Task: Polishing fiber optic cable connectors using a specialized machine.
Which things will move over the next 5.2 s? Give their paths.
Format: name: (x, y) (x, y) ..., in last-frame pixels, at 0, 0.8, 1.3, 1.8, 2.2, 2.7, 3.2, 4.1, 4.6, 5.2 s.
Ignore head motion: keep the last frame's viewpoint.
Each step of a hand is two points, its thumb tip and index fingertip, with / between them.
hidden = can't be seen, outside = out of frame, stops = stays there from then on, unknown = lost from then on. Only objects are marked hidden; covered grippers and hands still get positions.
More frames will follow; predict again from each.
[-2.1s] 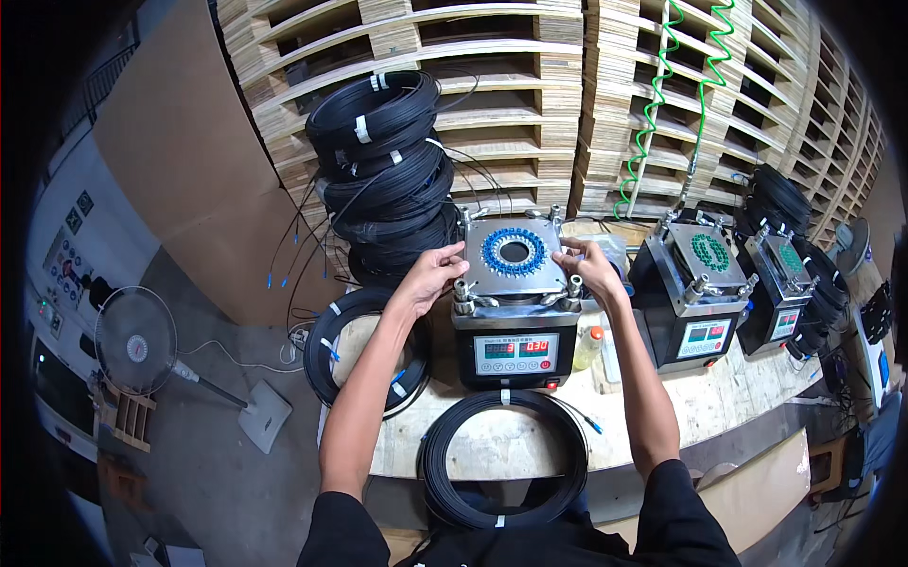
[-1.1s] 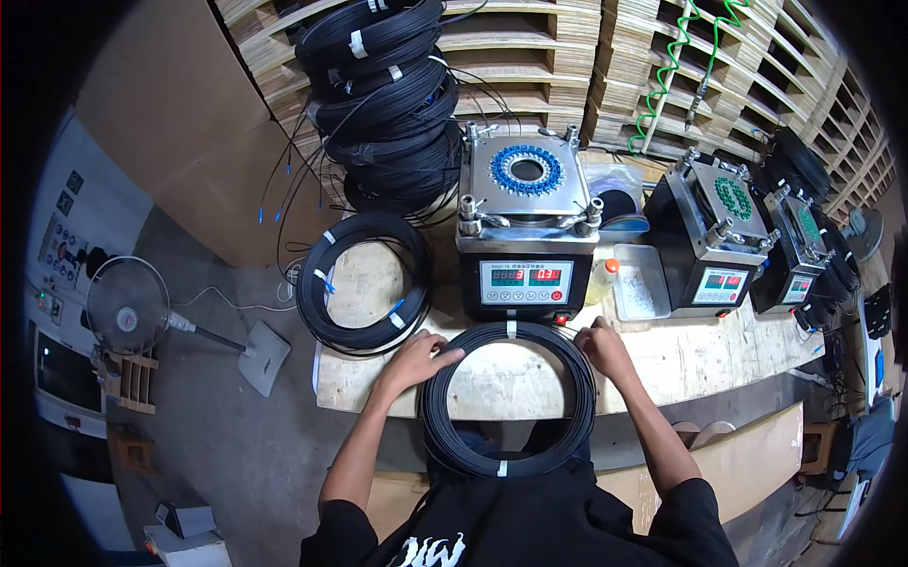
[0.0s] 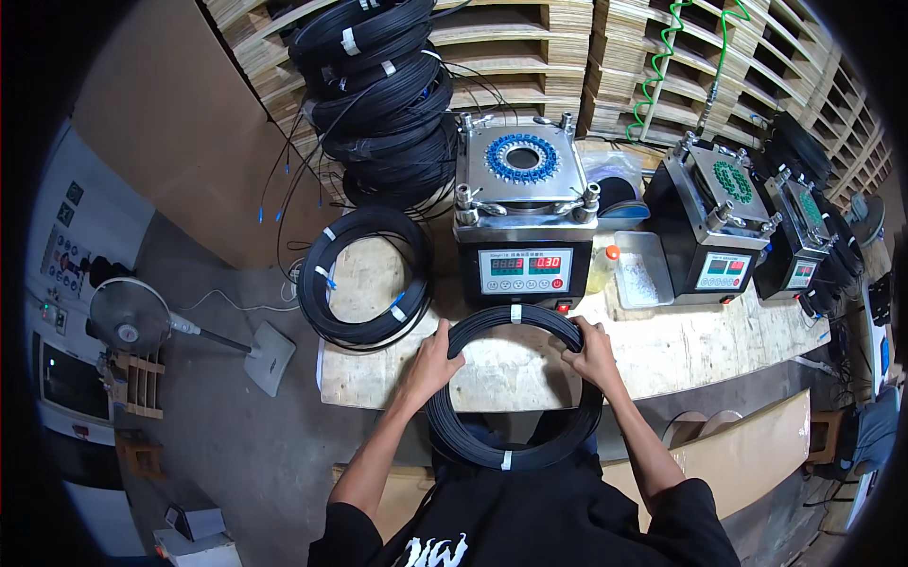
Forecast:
black fiber cable coil with white tape: (512, 387) (490, 387) (348, 361) (351, 257) (363, 266) stops
left hand: (464, 356)/(449, 331) (437, 358)/(424, 329) (306, 337)/(298, 298) (299, 221)/(299, 224) (326, 236)/(328, 238) (329, 241)/(318, 217) (321, 268)/(321, 254) (301, 274)/(329, 275) (307, 305)/(310, 292) (636, 369)/(637, 360)
right hand: (567, 353)/(572, 324) (541, 345)/(543, 310) (419, 316)/(417, 272) (394, 192)/(399, 176) (403, 219)/(414, 198) (410, 221)/(415, 191) (422, 240)/(428, 203) (440, 227)/(442, 226) (451, 330)/(442, 300) (742, 370)/(740, 358)

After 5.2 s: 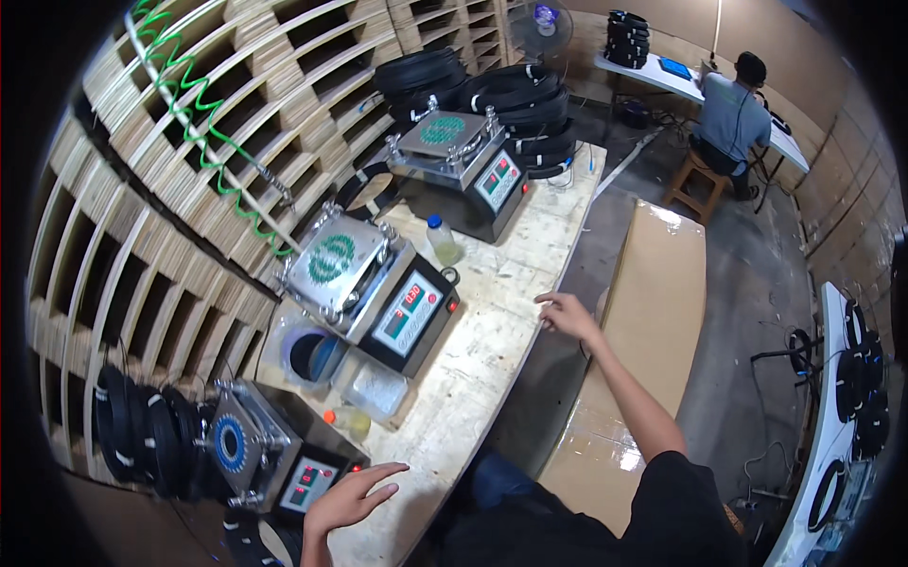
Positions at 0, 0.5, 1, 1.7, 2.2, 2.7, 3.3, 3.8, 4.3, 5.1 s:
black fiber cable coil with blue connectors: (420, 68) (420, 68) (414, 73) (436, 37) outside (652, 23) (595, 170) (530, 171) (483, 164) (482, 162)
left hand: (398, 491)/(406, 471) (313, 255)/(328, 244) (459, 125)/(465, 136) (469, 146)/(466, 149) (464, 21)/outside outside (561, 177)/(533, 176) (491, 170)/(470, 177) (421, 165)/(431, 179) (434, 178)/(417, 188)
right hand: (542, 310)/(532, 302) (520, 92)/(514, 94) (443, 69)/(453, 69) (454, 17)/(477, 15) outside unknown

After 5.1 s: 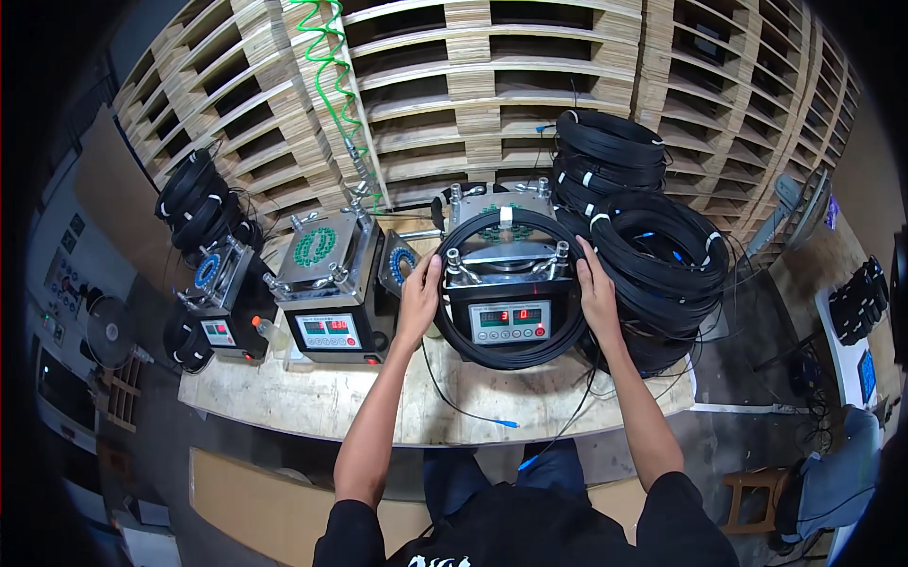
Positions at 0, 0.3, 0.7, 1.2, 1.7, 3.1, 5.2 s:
left hand: (434, 260)/(432, 252) (411, 349)/(398, 325) (407, 404)/(413, 390) (410, 432)/(423, 423) (509, 372)/(489, 307) (513, 302)/(523, 310) (466, 315)/(466, 325)
right hand: (579, 261)/(578, 239) (595, 336)/(605, 311) (614, 392)/(605, 378) (582, 400)/(588, 395) (518, 369)/(506, 348) (532, 276)/(517, 284) (519, 342)/(511, 335)

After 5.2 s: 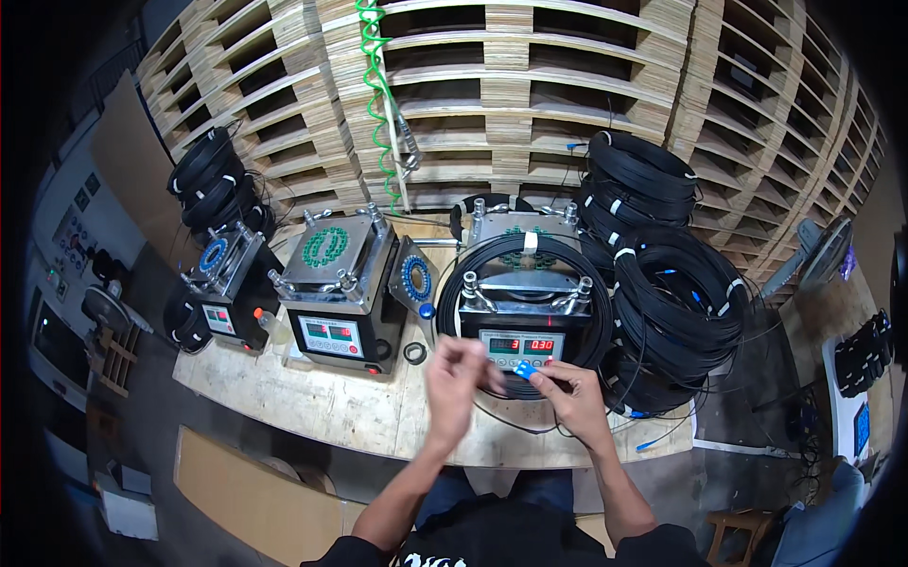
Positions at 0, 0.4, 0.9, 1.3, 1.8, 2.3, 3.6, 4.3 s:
left hand: (481, 346)/(479, 355) (506, 377)/(510, 364) (502, 376)/(502, 373) (484, 416)/(482, 406) (334, 347)/(334, 343) (292, 335)/(290, 333) (555, 400)/(560, 383) (410, 322)/(425, 314)
right hand: (531, 379)/(524, 370) (529, 391)/(524, 386) (524, 391)/(517, 383) (511, 421)/(504, 421) (520, 385)/(513, 386) (554, 381)/(549, 389) (557, 381)/(550, 365) (606, 391)/(594, 381)

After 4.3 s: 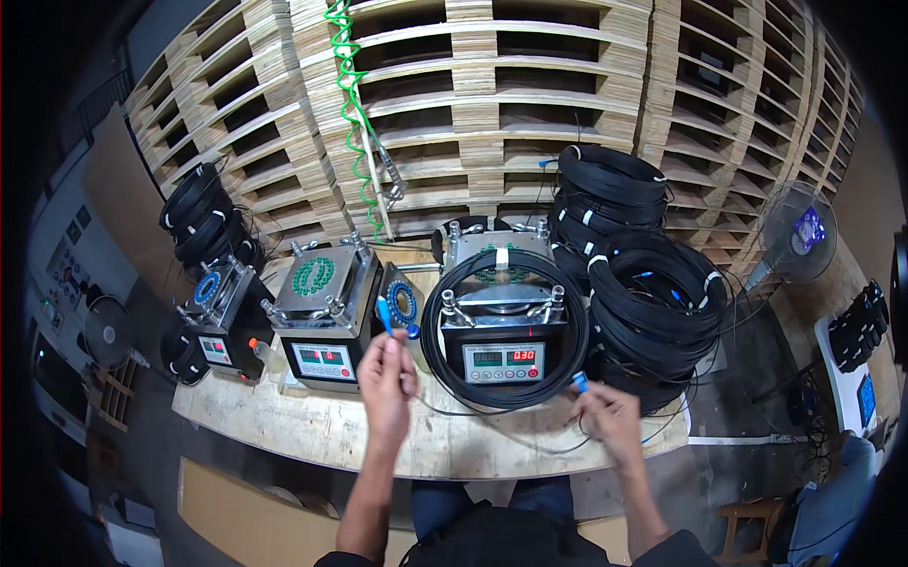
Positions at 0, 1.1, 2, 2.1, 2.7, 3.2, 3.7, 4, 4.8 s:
left hand: (396, 340)/(409, 332) (484, 244)/(481, 241) (479, 247)/(473, 246) (479, 248)/(473, 246) (483, 246)/(484, 243) (486, 243)/(487, 244) (487, 252)/(490, 246) (496, 258)/(496, 245) (516, 230)/(508, 238)
right hand: (588, 393)/(576, 385) (520, 249)/(520, 239) (512, 252)/(506, 245) (516, 254)/(513, 244) (518, 255)/(513, 243) (518, 255)/(511, 241) (516, 254)/(514, 242) (513, 227)/(516, 234) (552, 216)/(548, 220)

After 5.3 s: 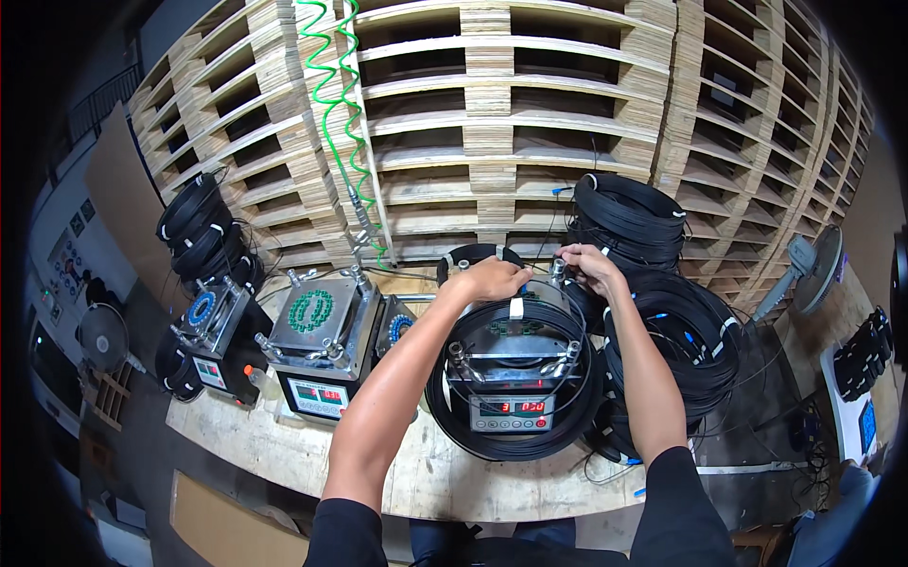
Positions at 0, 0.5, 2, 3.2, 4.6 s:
left hand: (531, 272)/(523, 279) (541, 257)/(532, 273) (459, 267)/(428, 249) (446, 376)/(447, 360) (437, 370)/(438, 372)
right hand: (564, 255)/(556, 254) (570, 256)/(565, 247) (605, 287)/(585, 277) (600, 369)/(608, 356) (595, 361)/(602, 357)

